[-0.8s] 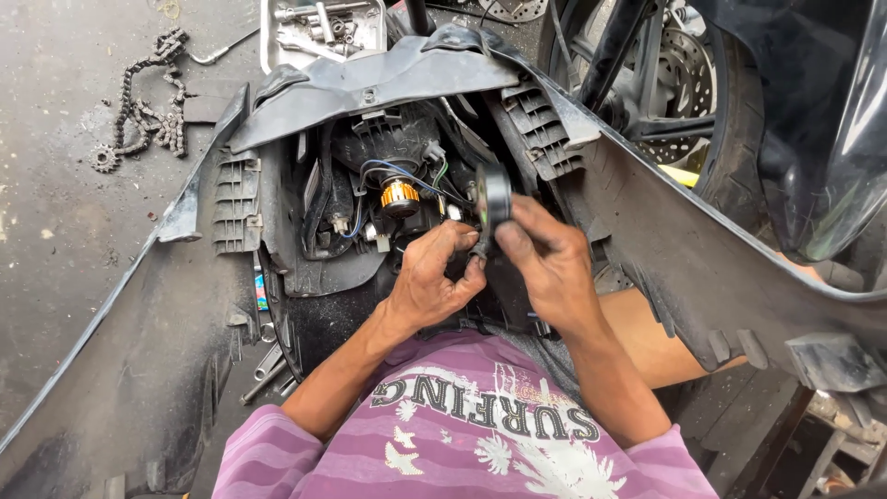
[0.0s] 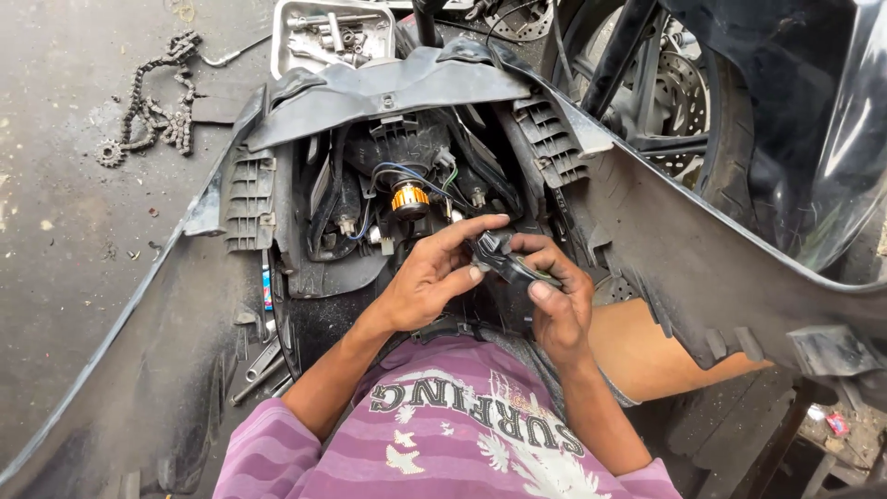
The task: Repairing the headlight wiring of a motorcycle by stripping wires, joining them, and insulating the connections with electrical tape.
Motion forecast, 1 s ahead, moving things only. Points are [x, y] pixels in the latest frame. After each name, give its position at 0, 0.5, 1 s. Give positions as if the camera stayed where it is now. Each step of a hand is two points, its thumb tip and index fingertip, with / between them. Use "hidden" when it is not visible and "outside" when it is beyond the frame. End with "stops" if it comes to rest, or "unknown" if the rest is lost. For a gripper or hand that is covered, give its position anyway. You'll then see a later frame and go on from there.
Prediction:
black electrical tape roll: [529, 277] [514, 267] [515, 253]
black headlight connector with wires: [488, 245] [475, 250] [465, 252]
left hand: [483, 266]/[500, 217] [458, 232]/[479, 230] [444, 222]/[474, 226]
right hand: [533, 291]/[522, 285] [482, 268]/[511, 289] [483, 258]/[500, 242]

